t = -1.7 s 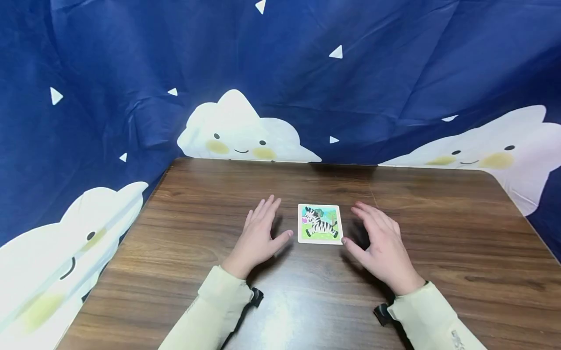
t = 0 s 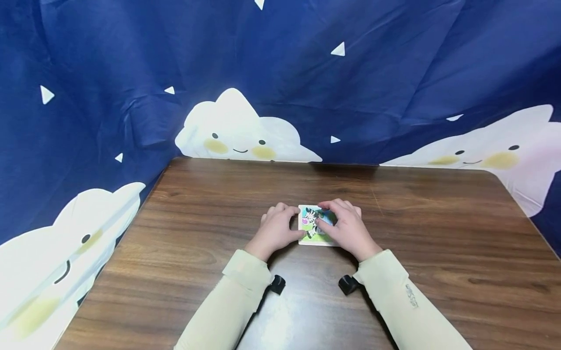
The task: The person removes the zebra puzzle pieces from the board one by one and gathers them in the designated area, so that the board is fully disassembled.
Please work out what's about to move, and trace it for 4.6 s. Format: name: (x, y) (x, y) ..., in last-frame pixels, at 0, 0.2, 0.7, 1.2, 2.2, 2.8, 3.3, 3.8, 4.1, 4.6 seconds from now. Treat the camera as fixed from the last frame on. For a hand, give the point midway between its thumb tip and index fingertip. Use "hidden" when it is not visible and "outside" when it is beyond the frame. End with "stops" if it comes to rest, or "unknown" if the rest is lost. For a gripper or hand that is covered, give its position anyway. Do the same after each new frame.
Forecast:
blue puzzle piece with zebra ears: (308, 213) (308, 213) (308, 213) (309, 213) (308, 212) (308, 212) (308, 211) (310, 211) (317, 210) (328, 213)
right hand: (323, 212) (318, 211) (314, 209) (315, 213) (315, 213) (317, 210) (317, 208) (319, 209) (323, 209) (334, 209)

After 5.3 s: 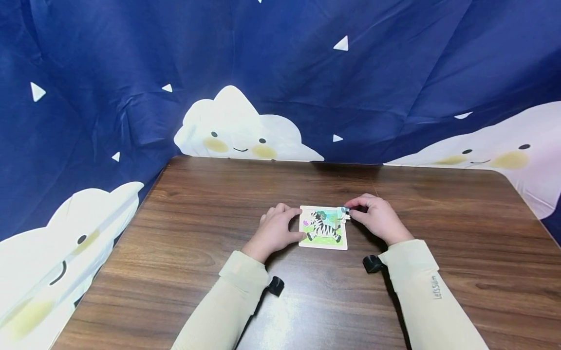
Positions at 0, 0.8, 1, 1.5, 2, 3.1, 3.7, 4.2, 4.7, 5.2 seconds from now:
blue puzzle piece with zebra ears: (345, 213) (368, 210) (376, 209) (389, 207) stops
right hand: (355, 209) (379, 206) (386, 205) (398, 204) (403, 203) (400, 206) (406, 200) (394, 197) (379, 199) (359, 205)

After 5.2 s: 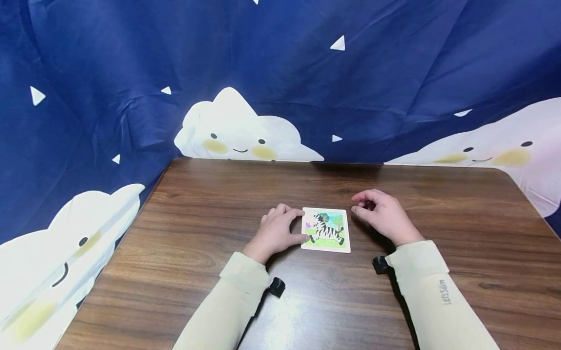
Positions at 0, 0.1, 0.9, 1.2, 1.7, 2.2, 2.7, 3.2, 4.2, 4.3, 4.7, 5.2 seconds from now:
right hand: (359, 204) (356, 206) (327, 214) (325, 216) (323, 216) (321, 217) (322, 219) (323, 219) (331, 215) (333, 216) stops

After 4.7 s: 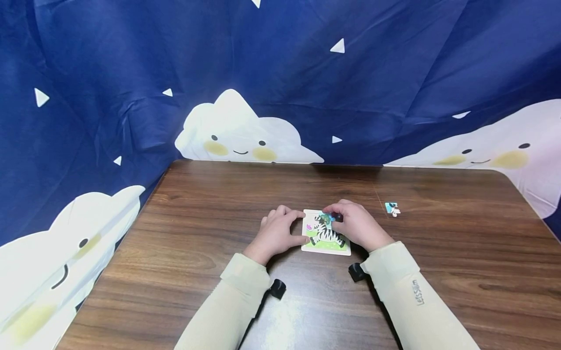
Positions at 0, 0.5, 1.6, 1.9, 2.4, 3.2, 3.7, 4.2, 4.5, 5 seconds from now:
puzzle piece with dark green tree: (325, 219) (325, 219) (325, 218) (326, 216) (329, 213) (355, 210) (374, 208) (386, 206) (400, 204) (415, 206)
right hand: (335, 218) (336, 216) (339, 216) (340, 213) (343, 212) (370, 209) (388, 207) (401, 202) (414, 201) (428, 203)

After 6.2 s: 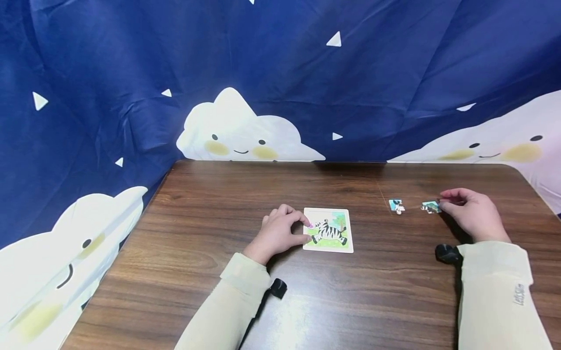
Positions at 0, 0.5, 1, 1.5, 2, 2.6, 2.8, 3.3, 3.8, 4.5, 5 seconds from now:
right hand: (444, 199) (440, 203) (439, 203) (439, 199) (427, 192) (393, 194) (379, 198) (357, 209) (343, 218) (341, 222) (341, 224)

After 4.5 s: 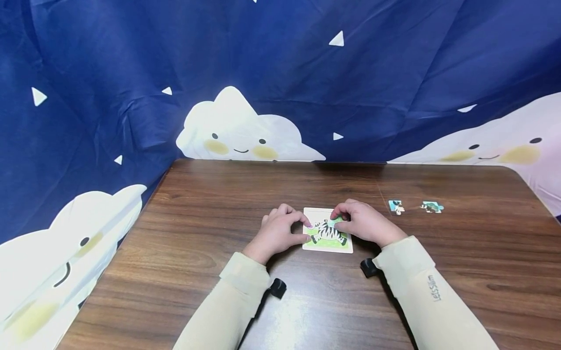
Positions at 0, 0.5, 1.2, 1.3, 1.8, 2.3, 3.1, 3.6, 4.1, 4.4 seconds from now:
light green and blue puzzle piece: (336, 221) (335, 220) (333, 218) (332, 218) (329, 220) (328, 224) (331, 225) (356, 225) (391, 225) (410, 219)
right hand: (341, 222) (341, 224) (341, 224) (343, 221) (339, 220) (337, 222) (343, 225) (368, 225) (401, 225) (422, 219)

